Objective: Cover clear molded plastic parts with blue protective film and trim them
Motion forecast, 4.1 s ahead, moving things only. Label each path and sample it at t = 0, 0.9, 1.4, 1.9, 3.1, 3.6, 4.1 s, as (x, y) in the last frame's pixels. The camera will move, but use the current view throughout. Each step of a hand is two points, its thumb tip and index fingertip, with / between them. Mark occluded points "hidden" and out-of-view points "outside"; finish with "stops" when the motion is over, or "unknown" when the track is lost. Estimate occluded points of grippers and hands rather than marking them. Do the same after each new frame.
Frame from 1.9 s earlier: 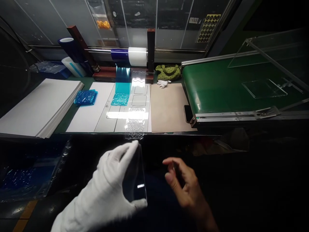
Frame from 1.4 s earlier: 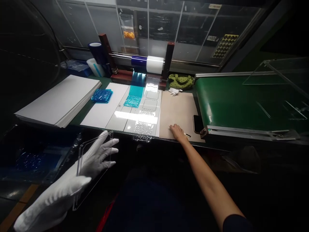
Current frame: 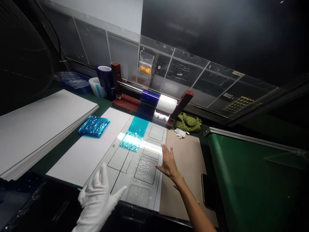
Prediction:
slim metal trimming knife: (180, 191) (180, 191) (180, 191) (180, 191) (180, 191) (184, 191) (151, 186)
blue protective film strip: (135, 133) (135, 133) (135, 132) (135, 132) (122, 153) (125, 150) (123, 153)
right hand: (156, 164)/(162, 145) (155, 158)/(158, 140) (154, 166)/(160, 151) (154, 165)/(158, 155) (122, 208)/(125, 213) (182, 189)/(183, 189) (144, 185)/(141, 185)

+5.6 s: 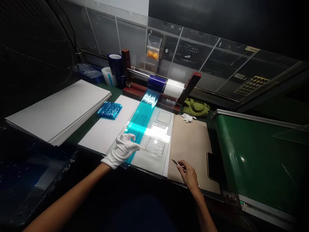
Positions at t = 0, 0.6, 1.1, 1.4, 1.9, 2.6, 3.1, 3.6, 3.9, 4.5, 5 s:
slim metal trimming knife: (180, 166) (160, 155) (159, 153) (165, 157) (170, 158) (174, 153) (158, 134) (182, 143) (176, 161) (169, 160) (171, 158)
clear rectangular plastic plate: (137, 146) (145, 173) (147, 172) (142, 162) (133, 127) (131, 136) stops
clear rectangular plastic plate: (155, 146) (155, 146) (155, 146) (155, 146) (155, 146) (155, 146) (155, 146) (155, 146) (155, 146) (154, 145) (141, 115)
left hand: (138, 148)/(140, 147) (131, 167)/(141, 167) (131, 171)/(141, 169) (129, 156)/(138, 158) (134, 125)/(131, 125) (137, 124)/(136, 121) (146, 140)/(148, 138) (147, 139)/(145, 136) (147, 150)/(146, 148) (149, 148)/(148, 142) (145, 113)/(143, 114)
right hand: (178, 165)/(177, 165) (152, 152)/(151, 156) (152, 151)/(151, 155) (158, 153)/(157, 153) (168, 156)/(167, 158) (168, 146)/(166, 147) (153, 132)/(152, 135) (176, 142)/(173, 145) (170, 157)/(169, 157) (165, 159)/(166, 161) (169, 155)/(170, 158)

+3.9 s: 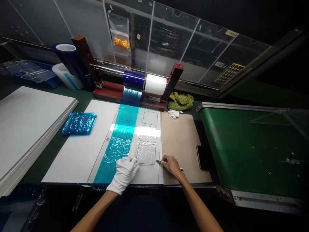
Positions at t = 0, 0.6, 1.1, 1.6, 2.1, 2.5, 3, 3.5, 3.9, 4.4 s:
slim metal trimming knife: (169, 166) (163, 169) (165, 165) (159, 162) (146, 148) (125, 135) (137, 138) (146, 143) (121, 161) (126, 161)
clear rectangular plastic plate: (116, 151) (116, 151) (116, 151) (116, 151) (116, 151) (116, 151) (116, 151) (116, 151) (116, 151) (108, 176)
clear rectangular plastic plate: (146, 153) (144, 154) (121, 126) (123, 126) (120, 149) stops
left hand: (137, 165)/(136, 161) (140, 161)/(137, 154) (125, 125)/(123, 125) (125, 119)/(122, 120) (110, 132)/(111, 131) (111, 143)/(111, 138) (110, 143)/(110, 139) (87, 173)/(74, 179) (94, 184)/(97, 186) (93, 184)/(97, 186)
right hand: (163, 163)/(162, 163) (159, 169)/(160, 170) (162, 164)/(163, 166) (156, 161)/(158, 164) (141, 144)/(139, 146) (118, 134)/(117, 137) (131, 137)/(129, 139) (141, 141)/(139, 144) (114, 159)/(112, 162) (118, 159)/(117, 164)

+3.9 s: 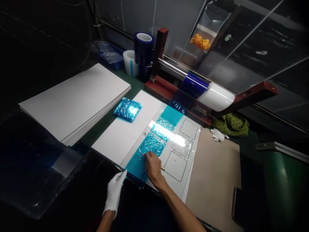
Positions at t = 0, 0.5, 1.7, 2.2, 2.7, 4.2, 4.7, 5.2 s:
slim metal trimming knife: (154, 162) (158, 163) (172, 165) (164, 168) (167, 168) (178, 167) (195, 168) (192, 168)
clear rectangular plastic plate: (137, 169) (136, 168) (118, 145) (118, 146) (118, 146) hidden hidden hidden
clear rectangular plastic plate: (152, 146) (152, 146) (152, 146) (152, 146) hidden (118, 145) stops
left hand: (128, 172)/(127, 172) (127, 172)/(127, 173) (106, 147)/(102, 146) (140, 165)/(141, 163) unknown
right hand: (148, 156)/(144, 158) (151, 159)/(148, 162) (174, 170)/(172, 166) (164, 171)/(163, 171) (167, 172)/(167, 172) (179, 172)/(179, 169) (199, 169)/(197, 169) (199, 170)/(197, 169)

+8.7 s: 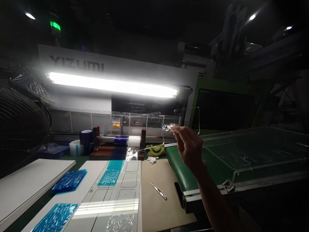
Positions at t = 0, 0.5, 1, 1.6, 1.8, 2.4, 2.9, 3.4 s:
clear molded plastic plate: (147, 132) (157, 120) (154, 127) (122, 183) (122, 199) (114, 221) (118, 225) (114, 231)
clear molded plastic plate: (187, 122) (200, 136) (196, 140) (171, 172) (161, 185) (155, 208) (158, 210) (154, 214)
clear plastic sprue: (168, 128) (178, 130) (176, 136) (149, 180) (147, 191) (136, 206) (139, 208) (137, 216)
right hand: (174, 133)/(169, 130) (186, 136)/(181, 133) (183, 144)/(178, 140) (155, 183)/(150, 185) (150, 202)/(149, 180) outside/(151, 181) outside/(155, 183) outside/(149, 187)

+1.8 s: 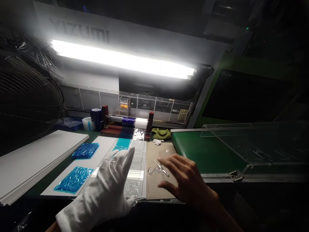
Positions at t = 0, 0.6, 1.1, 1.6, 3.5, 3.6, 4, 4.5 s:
slim metal trimming knife: (162, 169) (162, 169) (162, 169) (162, 169) (154, 161) (151, 160) (156, 194) (172, 226)
clear molded plastic plate: (131, 175) (124, 191) (127, 193) (124, 197) hidden (128, 173) (143, 205) outside
clear molded plastic plate: (172, 169) (162, 186) (164, 188) (160, 190) (154, 154) stops
clear plastic sprue: (154, 170) (143, 180) (145, 182) (143, 186) hidden hidden hidden hidden
left hand: (134, 189)/(132, 148) (127, 212)/(116, 163) (132, 219)/(130, 167) (125, 219)/(132, 170) unknown
right hand: (159, 182)/(158, 161) (166, 219)/(159, 162) (166, 218)/(163, 164) (161, 219)/(157, 166) (154, 162)/(153, 165) (151, 163)/(149, 167) outside/(149, 207) outside

